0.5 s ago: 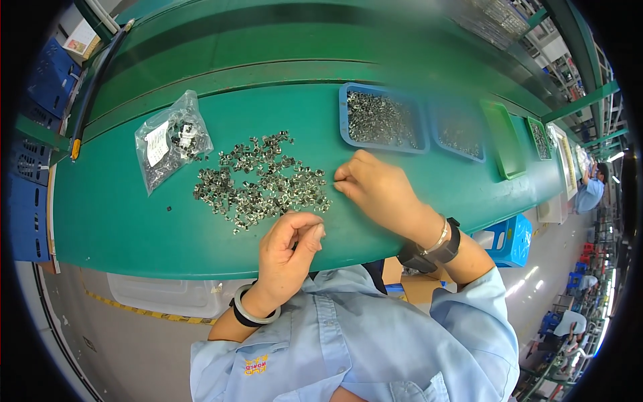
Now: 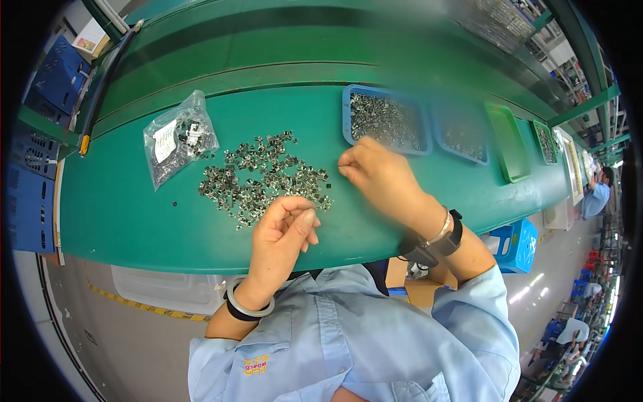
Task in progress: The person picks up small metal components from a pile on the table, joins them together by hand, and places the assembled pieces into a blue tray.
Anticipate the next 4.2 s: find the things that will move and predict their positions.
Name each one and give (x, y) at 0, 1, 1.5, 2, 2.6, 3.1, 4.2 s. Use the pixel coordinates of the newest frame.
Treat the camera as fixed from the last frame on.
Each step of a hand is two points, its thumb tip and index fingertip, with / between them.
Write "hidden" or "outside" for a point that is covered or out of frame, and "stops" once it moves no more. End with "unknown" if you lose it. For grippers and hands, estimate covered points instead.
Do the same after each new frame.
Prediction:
small black and silver metal component: hidden (333, 192) (336, 191) (337, 184) (338, 188) (342, 188) (329, 162)
left hand: (309, 214)/(313, 208) (325, 196)/(334, 191) (329, 198)/(332, 192) (332, 192)/(335, 185) (336, 198)/(335, 189) (324, 187)/(325, 179) (325, 208)/(334, 211)
right hand: (345, 173)/(346, 164) (340, 200)/(339, 186) (346, 201)/(347, 187) (344, 190)/(345, 184) (347, 194)/(347, 186) (349, 196)/(349, 184) (341, 219)/(346, 208)

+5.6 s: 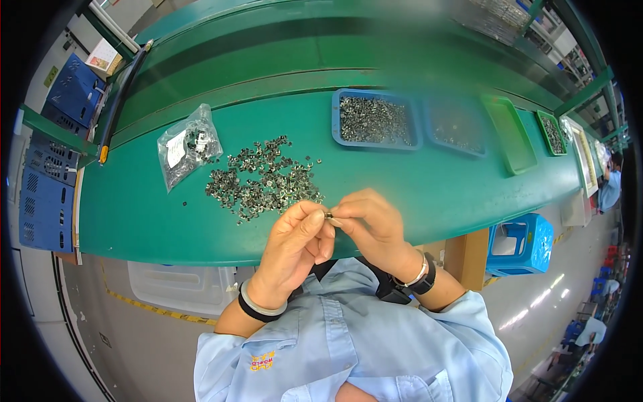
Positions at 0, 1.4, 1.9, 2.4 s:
small black and silver metal component: (318, 161) (318, 161) (315, 160) (326, 189)
right hand: (335, 220)/(338, 212) (337, 211)/(338, 205) (336, 163)/(332, 153) (337, 199)/(333, 188)

